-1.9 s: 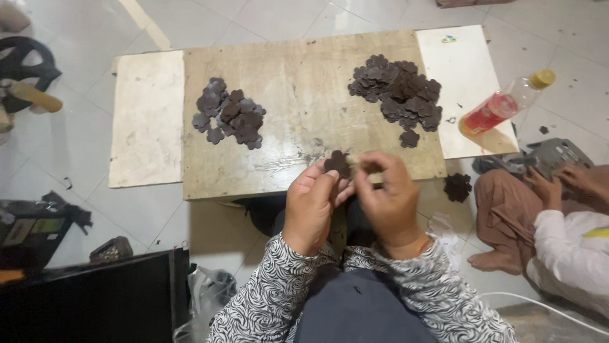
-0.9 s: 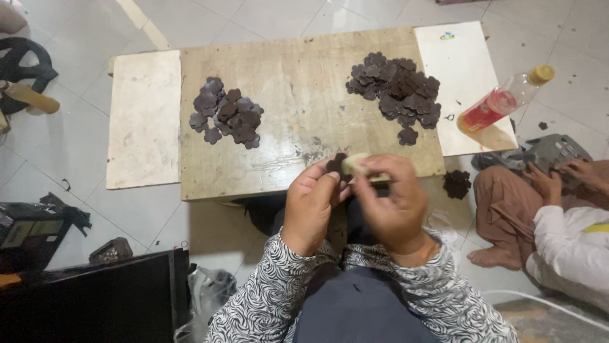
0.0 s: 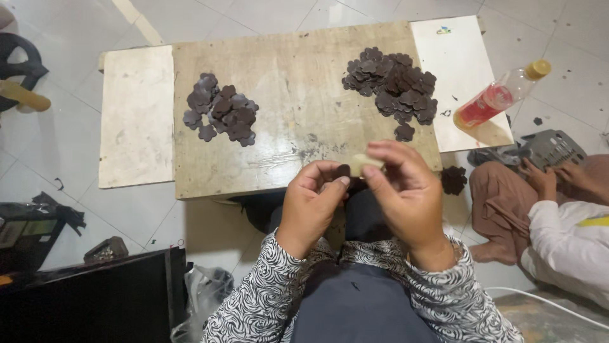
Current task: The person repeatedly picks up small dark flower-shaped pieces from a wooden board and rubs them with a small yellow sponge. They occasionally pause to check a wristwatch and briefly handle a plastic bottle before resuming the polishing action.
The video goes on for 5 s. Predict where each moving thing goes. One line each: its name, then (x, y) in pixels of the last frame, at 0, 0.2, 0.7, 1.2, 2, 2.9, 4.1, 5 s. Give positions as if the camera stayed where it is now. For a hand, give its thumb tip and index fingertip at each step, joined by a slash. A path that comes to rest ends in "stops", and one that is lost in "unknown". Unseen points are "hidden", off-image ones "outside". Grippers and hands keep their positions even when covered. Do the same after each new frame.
small yellow sponge: (363, 165) (352, 174) hidden hidden (350, 162) (341, 175) (334, 170) (346, 161)
dark flower-shaped piece: (343, 171) (336, 171) hidden hidden (336, 173) (333, 163) (327, 162) (336, 174)
left hand: (346, 179)/(347, 170) (340, 174)/(342, 170) (339, 181)/(352, 172) (341, 183)/(357, 168) (342, 179)/(354, 162) (323, 166)/(340, 153) (317, 169)/(334, 158) (323, 171)/(338, 161)
right hand: (370, 173)/(373, 155) (353, 179)/(353, 168) (343, 180)/(338, 169) (346, 182)/(340, 172) (356, 176)/(359, 165) (348, 187)/(353, 178) (342, 172)/(349, 156) (354, 162)/(352, 153)

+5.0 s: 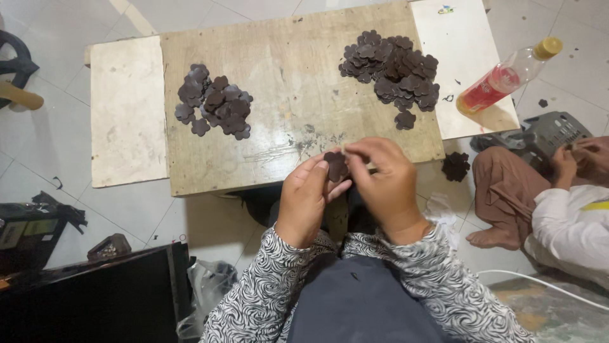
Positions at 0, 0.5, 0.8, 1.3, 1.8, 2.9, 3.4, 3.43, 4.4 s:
small yellow sponge: (344, 152) (347, 157) (337, 158) (330, 157) hidden hidden (360, 156) (361, 156) (367, 145)
dark flower-shaped piece: (335, 166) (322, 159) (329, 157) (329, 169) (330, 161) (334, 165) (339, 162) (339, 161) (342, 170)
left hand: (321, 163)/(337, 151) (306, 159)/(322, 146) (333, 169)/(340, 145) (336, 174)/(346, 161) (331, 171)/(337, 149) (328, 160)/(335, 148) (328, 169)/(339, 151) (329, 169)/(339, 152) (331, 176)/(344, 164)
right hand: (353, 153)/(351, 143) (352, 168)/(351, 157) (344, 167)/(344, 152) (342, 169)/(338, 160) (347, 164)/(344, 154) (343, 169)/(342, 158) (362, 155)/(360, 143) (361, 157)/(358, 145) (372, 151)/(367, 141)

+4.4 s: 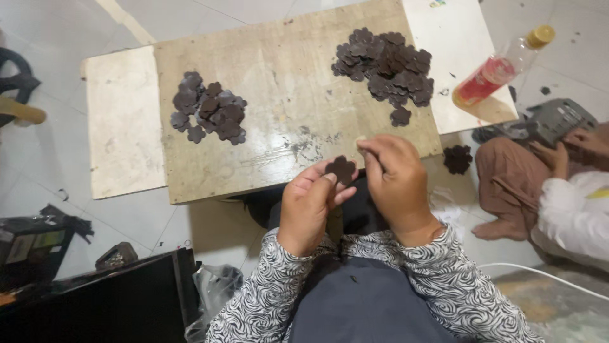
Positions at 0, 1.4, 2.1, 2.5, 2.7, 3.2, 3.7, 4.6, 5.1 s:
small yellow sponge: (362, 144) (356, 158) (356, 154) (358, 155) (332, 172) (329, 172) (330, 171) (332, 171) (339, 166)
dark flower-shaped piece: (340, 171) (339, 178) (337, 170) (337, 170) (335, 164) (327, 162) (325, 165) hidden hidden
left hand: (329, 177)/(341, 164) (340, 175)/(348, 173) (330, 173)/(341, 164) (326, 170)/(342, 160) (319, 164)/(340, 158) (316, 159)/(331, 149) (311, 160)/(326, 150) (340, 178)/(351, 169) (346, 180)/(355, 169)
right hand: (367, 150)/(362, 140) (359, 161)/(354, 153) (365, 164)/(364, 155) (363, 164)/(365, 156) (340, 188)/(339, 177) (337, 185)/(332, 174) (351, 172)/(343, 160) (346, 178)/(341, 169) (351, 179)/(342, 168)

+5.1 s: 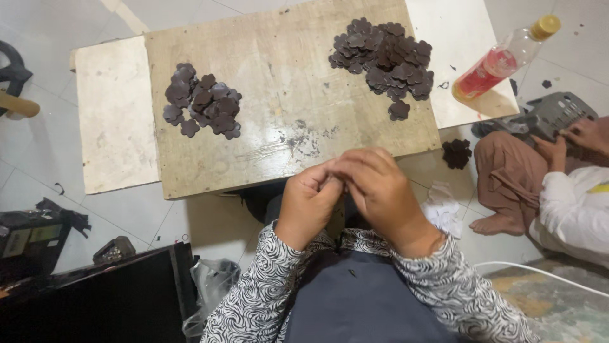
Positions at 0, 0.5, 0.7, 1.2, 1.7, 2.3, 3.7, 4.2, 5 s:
small yellow sponge: (335, 162) (343, 157) (342, 160) (347, 159) (334, 161) (340, 158) (354, 172) (342, 178) (332, 177)
dark flower-shaped piece: hidden (339, 163) (331, 157) (336, 161) (333, 162) (330, 163) (250, 97) (226, 101) hidden
left hand: (343, 175)/(352, 164) (335, 173)/(347, 161) (325, 168)/(339, 151) (336, 169)/(341, 156) (333, 173)/(345, 166) (332, 173)/(343, 164) (265, 135)/(195, 131) (241, 96)/(181, 80) (201, 90)/(162, 95)
right hand: (347, 175)/(339, 164) (355, 163)/(350, 152) (354, 167)/(353, 156) (357, 169)/(361, 159) (346, 170)/(343, 156) (356, 171)/(348, 158) (356, 165)/(354, 159) (344, 168)/(342, 163) (332, 170)/(330, 164)

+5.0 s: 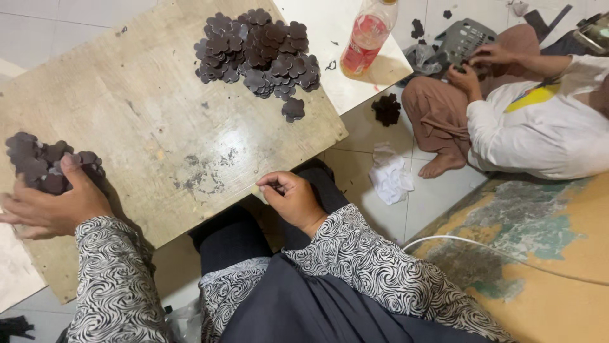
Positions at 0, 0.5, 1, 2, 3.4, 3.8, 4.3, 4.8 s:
small yellow sponge: (261, 193) (260, 189) (259, 187) (256, 185) (299, 175) (299, 171) (309, 163) (308, 166)
dark flower-shaped piece: (293, 109) (293, 109) (293, 109) (293, 109) (290, 109) (272, 114) (247, 146) (263, 162)
left hand: (70, 152)/(21, 174) (132, 152)/(101, 147) (157, 167)/(86, 173) (178, 166)/(128, 165) (293, 120)/(276, 109) (266, 120)/(259, 116) (239, 142)/(235, 129) (251, 172)/(251, 153)

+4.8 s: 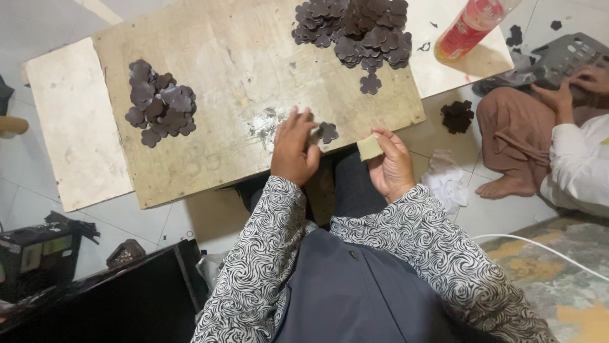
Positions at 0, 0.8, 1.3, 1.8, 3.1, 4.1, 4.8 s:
small yellow sponge: (369, 147) (364, 142) (349, 133) (334, 123) (334, 111) (367, 106) (483, 61)
dark flower-shaped piece: (327, 132) (326, 131) (332, 126) (341, 131) (343, 119) (332, 120) (311, 122)
left hand: (313, 141)/(317, 123) (326, 156)/(322, 132) (334, 168)/(332, 142) (338, 166)/(343, 132) (357, 179)/(350, 136) (350, 172)/(337, 129) (312, 123)/(296, 107)
right hand: (375, 124)/(373, 118) (374, 121)/(371, 115) (327, 135)/(326, 128) (333, 117)/(333, 108) (331, 104)/(333, 99) (373, 93)/(369, 86) (476, 65)/(505, 36)

